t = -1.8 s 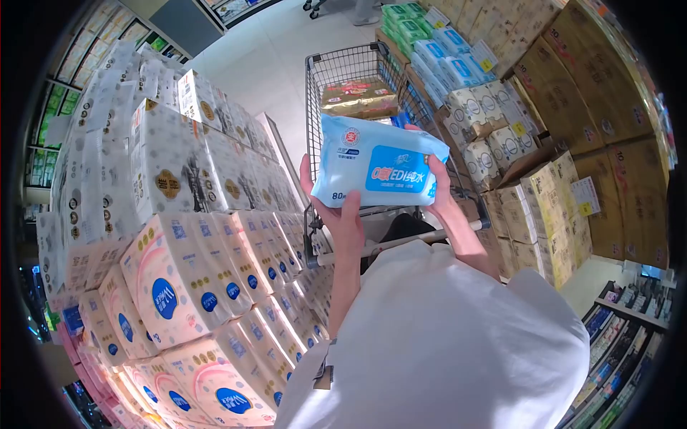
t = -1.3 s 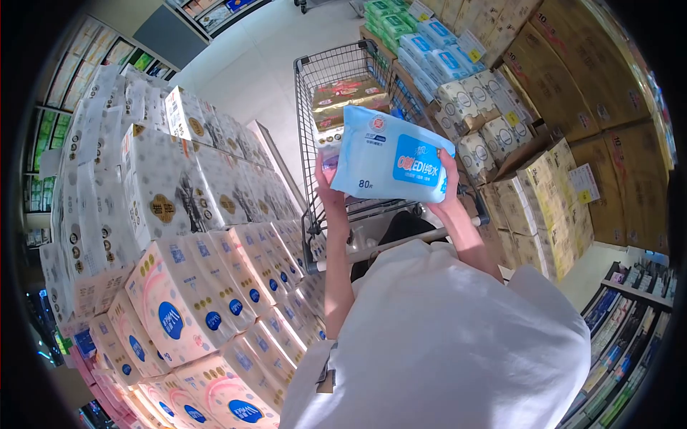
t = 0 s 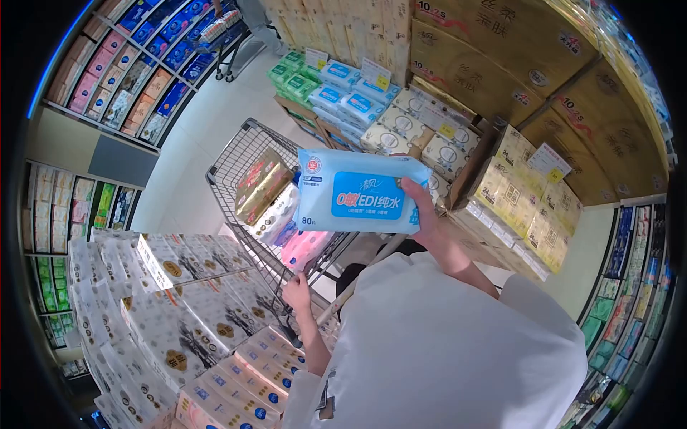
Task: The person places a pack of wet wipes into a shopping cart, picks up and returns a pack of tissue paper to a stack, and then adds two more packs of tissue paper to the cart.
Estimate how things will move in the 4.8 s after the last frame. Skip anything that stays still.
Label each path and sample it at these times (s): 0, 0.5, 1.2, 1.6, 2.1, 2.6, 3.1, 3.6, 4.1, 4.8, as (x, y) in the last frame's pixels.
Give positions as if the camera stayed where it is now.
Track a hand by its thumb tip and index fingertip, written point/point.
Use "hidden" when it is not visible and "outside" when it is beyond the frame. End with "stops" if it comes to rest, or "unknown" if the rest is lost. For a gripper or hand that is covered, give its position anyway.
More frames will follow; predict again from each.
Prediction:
light blue wet wipes pack: (362, 193) (337, 163) (296, 145) (288, 143) (274, 131) (299, 120) (300, 95) (327, 91) stops
metal shopping cart: (281, 209) (266, 205) (256, 198) (248, 197) (248, 197) (248, 197) (248, 197) (248, 197) (249, 200) (256, 200)
left hand: (300, 271)/(299, 276) (280, 260)/(281, 264) (251, 246)/(253, 252) (236, 218)/(234, 210) (244, 140)/(234, 130) (278, 119)/(268, 120) (295, 90)/(293, 96) (323, 88)/(317, 91) (307, 101)/(304, 104) (248, 225)/(249, 226)
right hand: (404, 180)/(394, 160) (378, 153)/(371, 141) (327, 144)/(331, 135) (321, 145)/(323, 137) (308, 123)/(317, 115) (316, 115)/(337, 117) (307, 97)/(314, 111) (320, 122)/(318, 130) (294, 172)/(292, 163) (277, 201)/(280, 193)

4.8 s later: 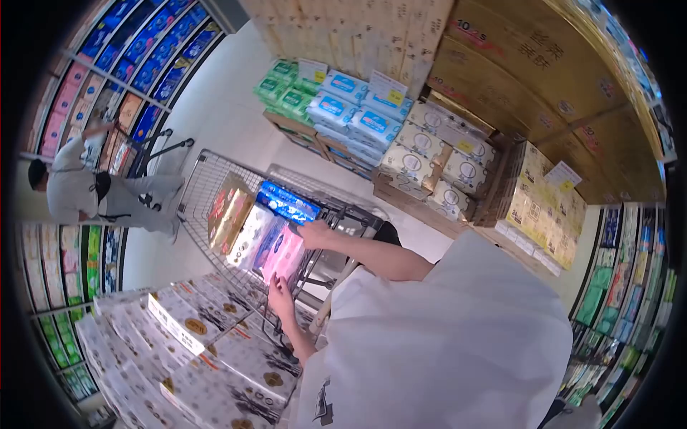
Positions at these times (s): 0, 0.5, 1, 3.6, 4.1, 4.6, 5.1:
metal shopping cart: (263, 231) (269, 234) (269, 234) hidden hidden (268, 240) (253, 261)
left hand: (281, 278)/(280, 276) (279, 281)/(282, 280) (291, 287)/(294, 288) unknown
right hand: (305, 244)/(305, 234) (291, 252)/(292, 250) (297, 262)/(301, 257) unknown

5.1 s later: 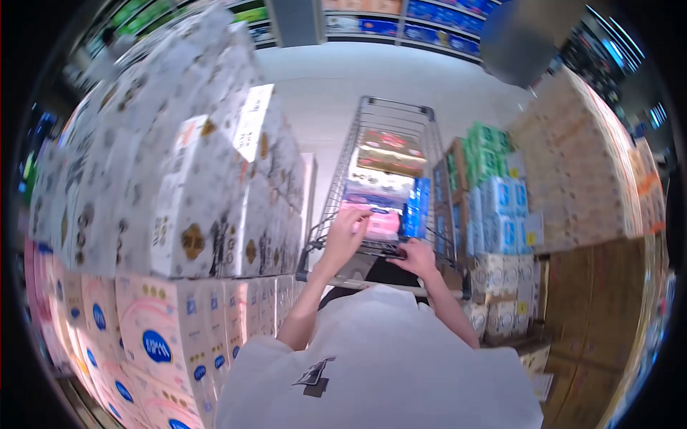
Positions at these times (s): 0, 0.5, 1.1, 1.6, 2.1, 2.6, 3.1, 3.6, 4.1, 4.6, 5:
metal shopping cart: (386, 188) (338, 198) (355, 183) (377, 130) (389, 105) (389, 94) (377, 75) (441, 89) stops
white and grey tissue paper pack: (380, 183) (380, 183) (380, 183) (380, 183) (380, 183) (377, 166) (375, 142) (390, 115) (426, 87) (377, 74) (359, 79)
left hand: (367, 222)/(368, 217) (357, 244)/(345, 236) (359, 239)/(345, 226) (364, 219)/(352, 212) (362, 204)/(353, 200) (363, 195)/(355, 192) (360, 179)/(353, 181) (348, 143)/(370, 152) (351, 94)/(372, 94) (308, 89)/(319, 78) (273, 45)/(287, 43)
right hand: (390, 261)/(403, 254) (389, 255)/(401, 250) (388, 245)/(402, 239) (395, 185)/(393, 190) (366, 182)/(374, 165) (367, 170)/(373, 161) (372, 140)/(376, 141) (401, 68)/(408, 81) (534, 88)/(522, 97) (534, 79)/(494, 60) (514, 85)/(453, 66)

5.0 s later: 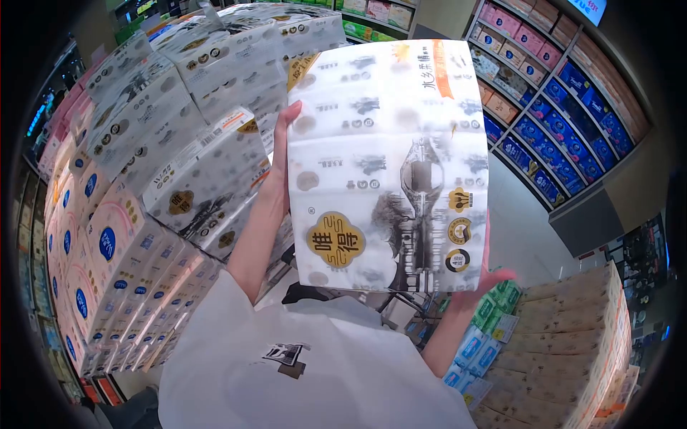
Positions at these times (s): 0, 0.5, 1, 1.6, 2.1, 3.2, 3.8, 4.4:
white and grey tissue paper pack: (389, 172) (368, 177) (392, 200) (356, 176) (386, 131) (443, 250) (403, 209) (336, 108)
left hand: (298, 103)/(330, 102) (360, 87)/(364, 78) (376, 151)/(381, 93) (283, 117)/(309, 100) (311, 164)/(337, 161) (357, 274)/(351, 200) (313, 216)/(297, 158) (283, 121)/(283, 75)
right hand: (521, 277)/(483, 215) (438, 213)/(411, 200) (420, 215)/(391, 200) (427, 214)/(401, 198) (384, 170)/(435, 165) (461, 232)/(447, 218) (439, 197)/(428, 187) (377, 104)/(363, 102)

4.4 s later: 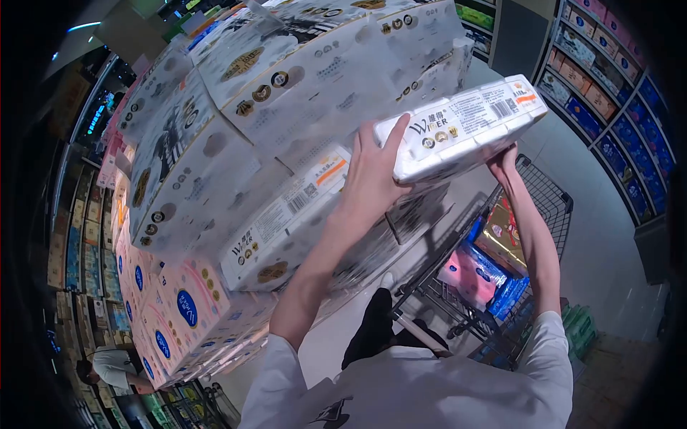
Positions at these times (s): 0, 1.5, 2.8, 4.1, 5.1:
metal shopping cart: (492, 257) (492, 257) (513, 276) (530, 276) (572, 233)
white and grey tissue paper pack: (459, 131) (412, 118) (402, 128) stops
left hand: (409, 186)/(406, 116) (412, 172)/(434, 134) (436, 291)/(438, 273) (439, 265)/(443, 257) (515, 201)/(513, 193)
right hand: (509, 131)/(491, 123) (429, 184)/(435, 174) (510, 334)/(506, 334) (504, 329)/(500, 333) (559, 288)/(556, 290)

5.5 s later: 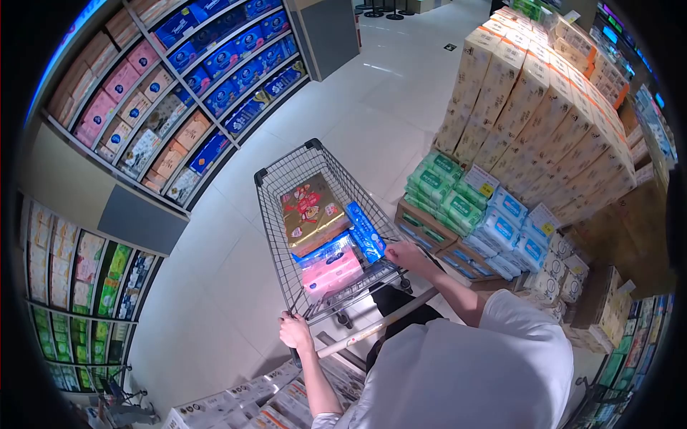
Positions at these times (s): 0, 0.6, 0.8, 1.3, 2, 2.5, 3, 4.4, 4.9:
metal shopping cart: (327, 236) (326, 167) (332, 150) (340, 122) (349, 94) (369, 83) (390, 79) (412, 66) (417, 62)
left hand: (295, 316)/(288, 317) (268, 242)/(263, 243) (267, 224)/(264, 226) (270, 179)/(267, 182) (292, 131)/(289, 132) (314, 110)/(311, 112) (335, 98)/(331, 100) (371, 78)/(369, 79) (378, 73)/(376, 73)
right hand: (387, 253)/(389, 254) (369, 209)/(369, 211) (369, 195)/(370, 197) (366, 170)/(368, 173) (375, 149)/(376, 151) (389, 131)/(390, 133) (401, 118)/(402, 121) (422, 98)/(422, 101) (425, 92)/(425, 95)

